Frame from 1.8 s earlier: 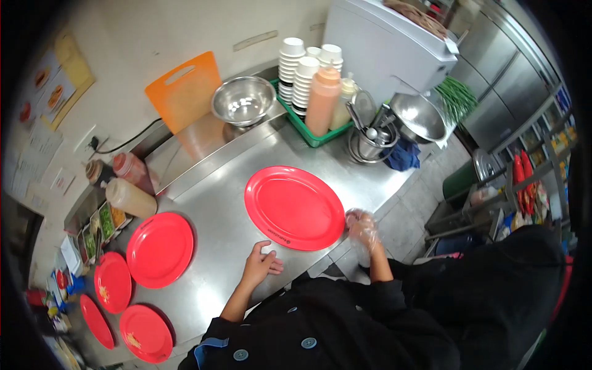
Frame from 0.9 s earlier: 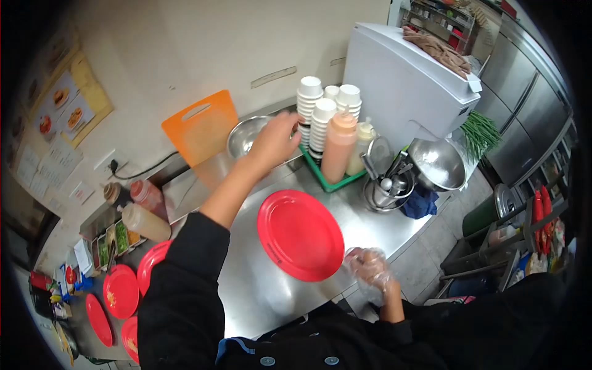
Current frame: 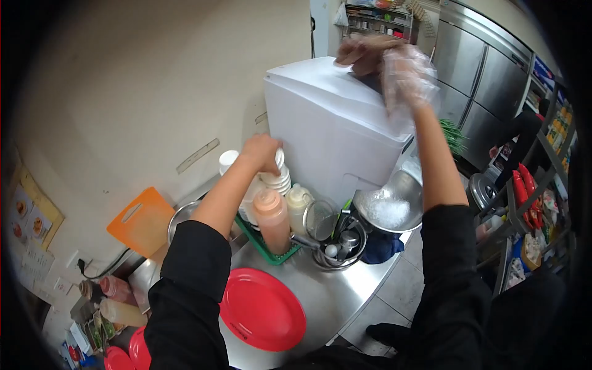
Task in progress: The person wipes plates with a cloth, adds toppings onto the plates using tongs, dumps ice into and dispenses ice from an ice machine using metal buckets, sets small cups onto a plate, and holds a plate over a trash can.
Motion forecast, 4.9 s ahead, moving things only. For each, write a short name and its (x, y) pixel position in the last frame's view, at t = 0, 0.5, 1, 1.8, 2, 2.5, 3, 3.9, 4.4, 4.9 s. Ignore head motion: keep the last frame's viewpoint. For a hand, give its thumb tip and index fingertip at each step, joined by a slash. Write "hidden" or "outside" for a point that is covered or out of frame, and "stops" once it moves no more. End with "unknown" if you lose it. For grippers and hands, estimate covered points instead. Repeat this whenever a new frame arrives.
brown cloth: (368, 54) (308, 317) (323, 359) (278, 310) (299, 296) (298, 305) (279, 324) (273, 304) (292, 315) (295, 351)
small white cup: (276, 158) (252, 311) (272, 366) (245, 304) (256, 317) (235, 287) stops
small white cup: (280, 160) (252, 322) outside (244, 306) (251, 317) (259, 325) (249, 321) (238, 313) stops
small white cup: (228, 160) (228, 160) (228, 160) (228, 160) (228, 160) (228, 160) (228, 160) (236, 158) (223, 145) (280, 331)
left hand: (275, 171)/(276, 146) (254, 330)/(262, 286) outside/(278, 356) (256, 313)/(236, 295) (264, 323)/(244, 302) (242, 303)/(222, 280) (259, 326)/(246, 307) (245, 169)/(233, 155) (233, 145)/(216, 134) (283, 334)/(282, 317)
right hand: (387, 58)/(393, 51) (319, 342)/(317, 322) (304, 361)/(295, 352) (286, 325)/(279, 314) (294, 314)/(296, 295) (293, 319)/(295, 300) (276, 328)/(272, 317) (280, 321)/(279, 300) (299, 308)/(303, 295) (291, 337)/(291, 338)

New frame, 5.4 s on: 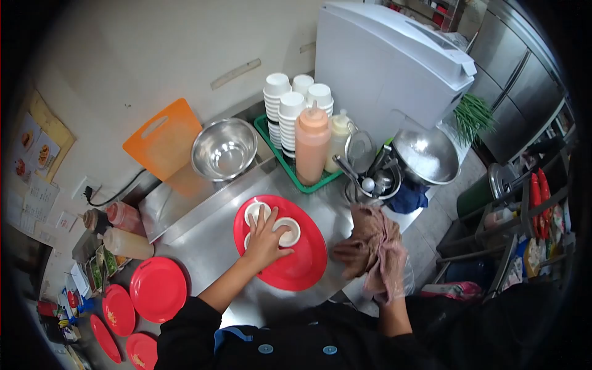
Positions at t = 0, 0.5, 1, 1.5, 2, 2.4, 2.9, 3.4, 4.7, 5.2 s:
brown cloth: (370, 245) (337, 247) (327, 222) (334, 215) (346, 281) (331, 281) (344, 252) (347, 235) (324, 252) (363, 248)
small white cup: (277, 83) (282, 83) (277, 80) (303, 209) (318, 279) (290, 264) (290, 256) (290, 256) (284, 258) (281, 265)
small white cup: (292, 103) (292, 103) (292, 103) (292, 103) (292, 103) (292, 103) (298, 109) (278, 121) (306, 247) (302, 246)
left hand: (289, 245)/(287, 231) (291, 91)/(278, 82) (285, 90)/(276, 66) (325, 203)/(322, 194) (310, 264)/(315, 249) (297, 276)/(300, 266) (293, 116)/(311, 99) (300, 125)/(281, 115) (285, 275)/(286, 267) (283, 252)/(282, 238)
right hand: (393, 235)/(380, 244) (338, 246)/(338, 243) (331, 224)/(336, 207) (299, 266)/(303, 226) (337, 278)/(334, 243) (331, 269)/(327, 261) (344, 246)/(345, 240) (344, 248)/(343, 231) (320, 262)/(324, 249) (360, 257)/(358, 240)

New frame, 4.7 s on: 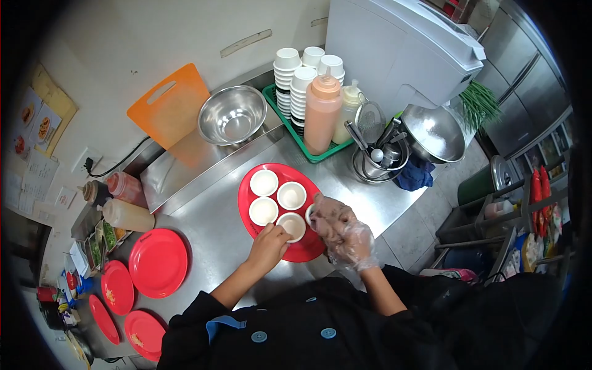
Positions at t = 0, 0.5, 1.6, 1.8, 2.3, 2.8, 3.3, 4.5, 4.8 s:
brown cloth: (331, 222) (372, 217) (428, 3) (428, 3) hidden hidden hidden hidden hidden
small white cup: (290, 227) (287, 233) (286, 232) (286, 230) (279, 239) (279, 239) hidden hidden hidden
red oval plate: (104, 319) (104, 319) (104, 319) (104, 319) (104, 319) (104, 319) (104, 319) outside outside
left hand: (290, 245)/(292, 235) (290, 220)/(289, 205) (285, 228)/(285, 216) (295, 240)/(295, 228) (208, 335)/(206, 328) outside outside outside outside
right hand: (328, 231)/(332, 217) (370, 224)/(368, 207) (496, 133)/(497, 128) (444, 150)/(446, 144) (194, 310)/(193, 309) outside (112, 319)/(113, 320) unknown

